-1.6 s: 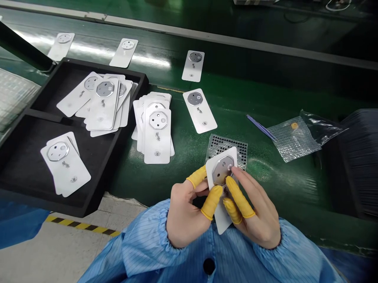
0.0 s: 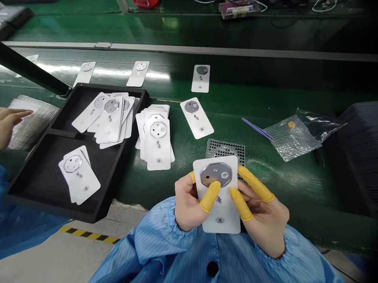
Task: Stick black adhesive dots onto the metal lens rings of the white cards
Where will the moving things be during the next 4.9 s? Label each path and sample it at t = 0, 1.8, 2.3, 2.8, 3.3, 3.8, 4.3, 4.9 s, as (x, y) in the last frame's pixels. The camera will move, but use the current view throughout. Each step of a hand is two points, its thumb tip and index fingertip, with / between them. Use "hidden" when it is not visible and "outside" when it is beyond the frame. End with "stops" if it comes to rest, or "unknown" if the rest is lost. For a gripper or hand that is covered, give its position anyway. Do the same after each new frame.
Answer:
white card with metal lens ring: (219, 194) (153, 140) (154, 144) (156, 148) stops
white card with metal lens ring: (201, 79) hidden (80, 197) (197, 205) (207, 210) (216, 209) (216, 197) (184, 193)
clear sheet of black adhesive dots: (226, 153) (226, 153) (226, 153) (230, 163) (248, 165) (217, 176) (220, 170) (229, 172)
left hand: (221, 185)/(220, 179) (133, 126)/(133, 119) (150, 158)/(116, 133) (212, 181)/(212, 179) (210, 176)/(208, 190) (222, 182)/(222, 185) (221, 189)/(226, 183) (195, 184)/(160, 150)

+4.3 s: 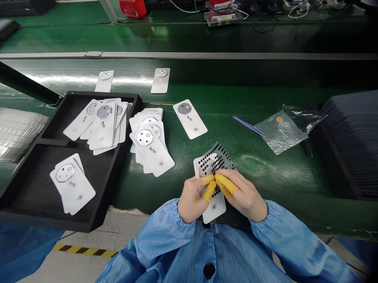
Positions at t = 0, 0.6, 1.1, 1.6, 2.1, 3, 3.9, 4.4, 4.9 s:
white card with metal lens ring: (210, 189) (190, 184) (214, 190) (214, 195) (174, 180) (210, 195) (207, 191) (206, 198) (212, 200)
clear sheet of black adhesive dots: (216, 167) (223, 168) (220, 160) (220, 160) (222, 166) (221, 163) (214, 163) stops
left hand: (217, 185)/(222, 180) (190, 181)/(155, 152) (217, 197)/(207, 169) (221, 207)/(211, 171) (173, 177)/(168, 162) (213, 188)/(218, 182) (214, 184)/(216, 179) (203, 198)/(194, 170) (214, 207)/(212, 203)
right hand: (224, 187)/(215, 180) (234, 173)/(231, 167) (232, 196)/(220, 182) (219, 216)/(216, 185) (222, 185)/(216, 173) (224, 189)/(218, 178) (219, 176)/(215, 174) (224, 182)/(223, 177) (221, 195)/(210, 184)

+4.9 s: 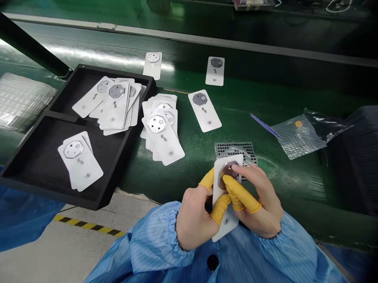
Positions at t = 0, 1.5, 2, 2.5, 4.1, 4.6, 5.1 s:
stack of white cards: (159, 126) (163, 125) (176, 118) (171, 134) hidden hidden outside
white card with metal lens ring: hidden hidden (159, 106) (159, 106) (159, 106) (163, 111) (192, 112)
left hand: (228, 203)/(226, 199) (164, 121)/(142, 115) (180, 146)/(147, 117) unknown

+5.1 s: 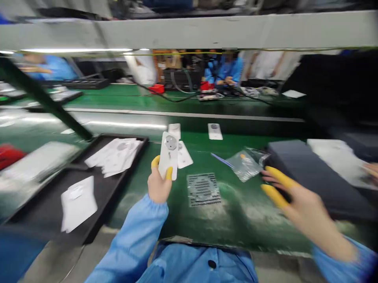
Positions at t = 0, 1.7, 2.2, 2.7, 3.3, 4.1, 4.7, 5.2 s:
white card with metal lens ring: (183, 155) (170, 156) (147, 158) stops
white card with metal lens ring: (215, 131) (215, 131) (219, 128) (195, 151) (153, 191) (189, 213) (189, 213) (182, 198)
clear sheet of black adhesive dots: (203, 189) (203, 189) (203, 189) (203, 189) (201, 189) (198, 193) (201, 197) (200, 178)
left hand: (168, 169)/(159, 158) (175, 168)/(173, 158) (149, 174)/(150, 165) (153, 168)/(149, 158) (159, 181)/(158, 173) (198, 203)/(201, 203) (192, 205)/(198, 204) (184, 202)/(176, 180)

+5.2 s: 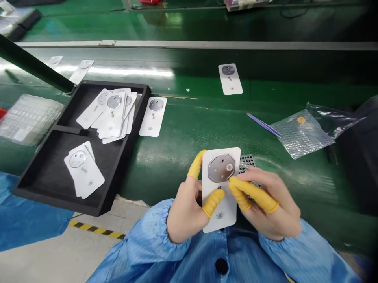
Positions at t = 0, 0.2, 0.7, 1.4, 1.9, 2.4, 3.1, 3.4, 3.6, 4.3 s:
white card with metal lens ring: (220, 189) (228, 191) (227, 191) (226, 190) (229, 192) (233, 189) (227, 187) (226, 190) (226, 190) (223, 181)
left hand: (222, 194)/(204, 157) (228, 202)/(224, 171) (231, 207)/(229, 170) (231, 205)/(229, 167) (232, 212)/(229, 176) (239, 205)/(237, 170) (230, 188)/(228, 164) (229, 189)/(233, 184) (229, 191)/(236, 183) (226, 168)/(224, 171)
right hand: (237, 185)/(237, 180) (236, 196)/(234, 185) (241, 217)/(231, 187) (234, 215)/(229, 185) (232, 218)/(234, 184) (248, 214)/(245, 181) (249, 189)/(265, 162) (244, 196)/(251, 181) (244, 195)/(251, 180) (237, 179)/(238, 163)

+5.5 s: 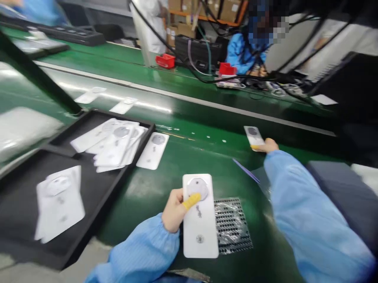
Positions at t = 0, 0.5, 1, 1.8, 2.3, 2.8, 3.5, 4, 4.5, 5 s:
white card with metal lens ring: (153, 150) (153, 150) (153, 150) (163, 157) (172, 132) (77, 200) stops
white card with metal lens ring: (200, 215) (198, 251) (174, 253) (170, 261) (178, 243) (151, 274) (201, 238) (211, 238) (209, 235) (209, 225)
white card with metal lens ring: (255, 138) (185, 138) (116, 149) stops
left hand: (205, 196)/(203, 203) (193, 265)/(201, 241) (166, 251)/(173, 241) (163, 245)/(178, 231) (159, 250)/(184, 231) (147, 256)/(151, 245) (209, 224)/(207, 224) (216, 232)/(219, 225) (210, 224)/(215, 223) (209, 229)/(191, 187)
right hand: (263, 132)/(264, 131) (190, 143)/(189, 143) (135, 162)/(139, 153) (160, 165)/(162, 149) (167, 124)/(173, 116) (80, 176)/(78, 150) (230, 243)/(226, 228) (225, 233)/(216, 225) (216, 220)/(211, 214) (241, 220)/(245, 217)

